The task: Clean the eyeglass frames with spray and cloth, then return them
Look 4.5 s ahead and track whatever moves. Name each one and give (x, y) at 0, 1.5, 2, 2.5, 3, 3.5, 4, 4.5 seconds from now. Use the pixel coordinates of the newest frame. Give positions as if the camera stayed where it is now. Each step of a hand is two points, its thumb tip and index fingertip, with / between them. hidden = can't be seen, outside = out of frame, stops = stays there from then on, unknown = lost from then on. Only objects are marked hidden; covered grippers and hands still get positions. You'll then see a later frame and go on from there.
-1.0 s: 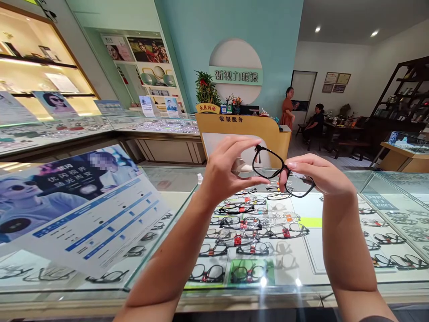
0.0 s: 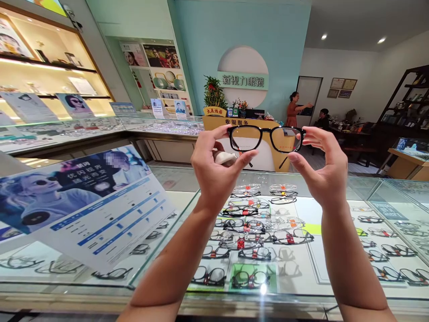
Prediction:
right hand: (287, 151)/(296, 129) (277, 153)/(283, 139) (279, 151)/(290, 135) (281, 150)/(295, 131) (281, 151)/(292, 133) (281, 153)/(285, 133) (276, 153)/(291, 127) (275, 155)/(290, 127)

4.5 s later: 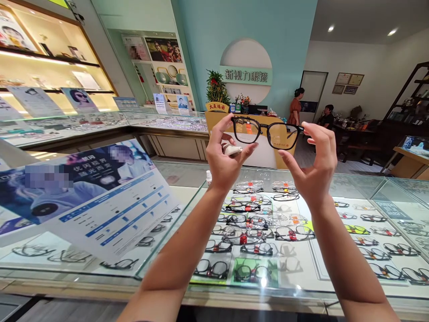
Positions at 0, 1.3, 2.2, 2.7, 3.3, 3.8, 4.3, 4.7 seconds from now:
black square-rimmed eyeglasses: (265, 132) (276, 138) (279, 140) (278, 141) stops
off-white cleaning cloth: (232, 150) (241, 156) (246, 158) (244, 158) stops
left hand: (260, 144)/(233, 115) (271, 153)/(240, 122) (275, 160)/(243, 120) (274, 166)/(246, 121) (273, 164)/(244, 127) (271, 165)/(245, 124) (266, 166)/(244, 124) (262, 163)/(244, 123)
right hand: (281, 151)/(296, 122) (314, 133)/(308, 131) (317, 130)/(311, 131) (314, 131)/(308, 133) stops

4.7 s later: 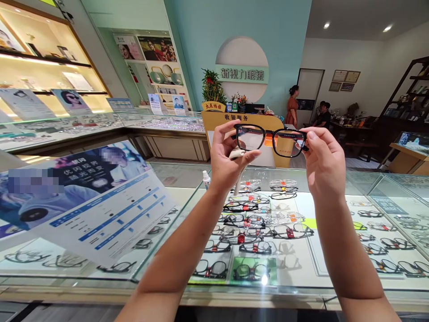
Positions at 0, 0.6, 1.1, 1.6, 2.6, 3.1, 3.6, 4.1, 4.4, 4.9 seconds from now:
black square-rimmed eyeglasses: (270, 140) (266, 139) (250, 176) (247, 173) (287, 197) (286, 200) (285, 201) stops
black round-rimmed eyeglasses: (283, 194) (283, 194) (283, 194) (283, 194) (283, 194) (283, 194) (278, 202) (268, 164) (267, 142) (257, 139)
off-white cleaning cloth: (237, 157) (236, 170) (234, 200) (239, 200) (228, 167) (237, 168) (238, 168) (235, 169) (224, 192) (237, 160)
left hand: (257, 162)/(238, 121) (249, 152)/(236, 117) (250, 151)/(257, 163) (260, 154)/(258, 172) (249, 166)/(243, 171) (259, 168)/(254, 174) (254, 170)/(250, 172) (248, 151)/(239, 157) (260, 146)/(244, 162) (263, 150)/(257, 148)
right hand: (306, 130)/(301, 133) (301, 134)/(297, 137) (270, 165)/(258, 163) (266, 171)/(258, 170) (287, 197)/(285, 198) (284, 201)/(284, 203) (282, 196)/(281, 199) (280, 164)/(275, 164) (277, 157)/(263, 148) (268, 161)/(260, 151)

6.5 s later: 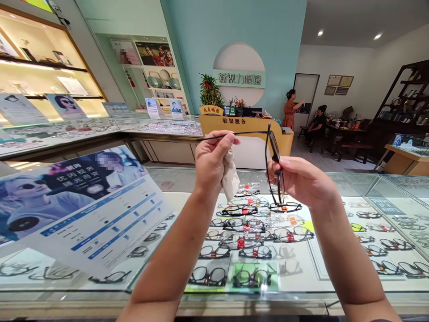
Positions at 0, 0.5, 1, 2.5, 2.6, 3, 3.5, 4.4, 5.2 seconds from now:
black round-rimmed eyeglasses: (275, 163) (272, 156) (283, 151) (293, 139) (293, 138) (293, 138) (265, 160) (268, 156) (303, 174)
off-white cleaning cloth: (230, 177) (234, 196) (237, 191) hidden hidden (215, 168) (240, 191) (233, 196) hidden
small white spray bottle: (205, 181) (205, 181) (205, 181) hidden (205, 177) (197, 139) (229, 160) (252, 176) (210, 180)
left hand: (237, 133)/(232, 136) (273, 165)/(258, 168) (262, 155)/(252, 158) unknown
right hand: (274, 162)/(275, 169) (272, 152)/(269, 160) (286, 139)/(284, 145) (300, 132)/(294, 139) (301, 132)/(296, 138) (301, 133)/(296, 138) (261, 156)/(269, 164) (267, 152)/(270, 159) (301, 167)/(302, 171)

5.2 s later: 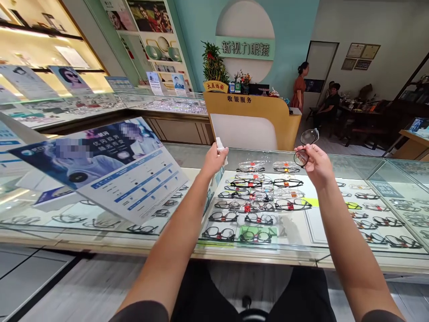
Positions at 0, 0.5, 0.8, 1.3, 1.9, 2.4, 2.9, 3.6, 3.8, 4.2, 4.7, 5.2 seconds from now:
black round-rimmed eyeglasses: (306, 148) (301, 155) (301, 155) (290, 160) (278, 166) (281, 165) (275, 168) (277, 167) (275, 168) (276, 170) (272, 179) (271, 178)
off-white cleaning cloth: hidden hidden (205, 182) (245, 174) (264, 170) (270, 184) (271, 188) (269, 188) (269, 187) (262, 173) stops
small white spray bottle: (221, 149) (225, 163) stops
left hand: (226, 150)/(221, 152) (230, 164)/(223, 164) (217, 147)/(210, 154) (243, 171)/(244, 152) (267, 162)/(262, 161) (275, 173)/(270, 169) (282, 186)/(274, 187) (279, 183)/(274, 183) (277, 173)/(269, 181) (259, 159)/(266, 170) (272, 180)/(265, 174) (264, 166)/(263, 172)
right hand: (305, 144)/(306, 149) (300, 152)/(303, 158) (300, 151)/(303, 158) (290, 157)/(292, 163) (277, 164)/(278, 170) (280, 163)/(280, 171) (276, 167)/(276, 175) (277, 167)/(275, 173) (273, 168)/(270, 173) (276, 168)/(278, 176) (270, 178)/(275, 185) (272, 175)/(273, 185)

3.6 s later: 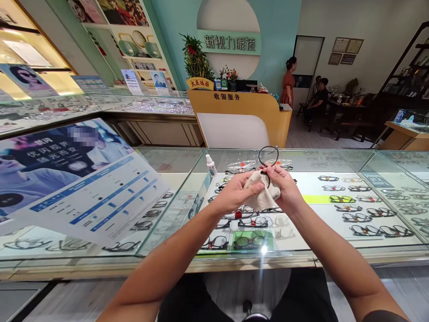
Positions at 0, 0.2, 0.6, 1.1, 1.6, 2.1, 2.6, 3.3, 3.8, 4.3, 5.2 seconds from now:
black round-rimmed eyeglasses: (267, 167) (265, 168) (266, 170) (262, 181) (262, 180) (261, 184) (261, 183) (271, 166) (273, 172) (270, 180) (275, 89)
off-white cleaning cloth: (260, 191) (260, 189) (251, 174) (250, 177) (251, 175) (250, 176) (250, 175) (229, 162) (239, 175) (242, 181) (223, 113)
left hand: (270, 185)/(265, 185) (267, 174)/(260, 183) (247, 159)/(257, 171) (263, 182)/(255, 175) (252, 166)/(253, 173) (252, 165)/(254, 176) (252, 166)/(254, 175) (234, 148)/(230, 153) (252, 172)/(247, 168) (263, 188)/(254, 168) (265, 112)/(229, 87)
right hand: (267, 167)/(266, 173) (262, 169)/(260, 174) (266, 169)/(269, 176) (260, 180)/(266, 187) (262, 177)/(264, 187) (260, 180)/(260, 190) (258, 177)/(259, 187) (272, 164)/(272, 168) (272, 166)/(276, 175) (268, 175)/(274, 185) (291, 108)/(307, 70)

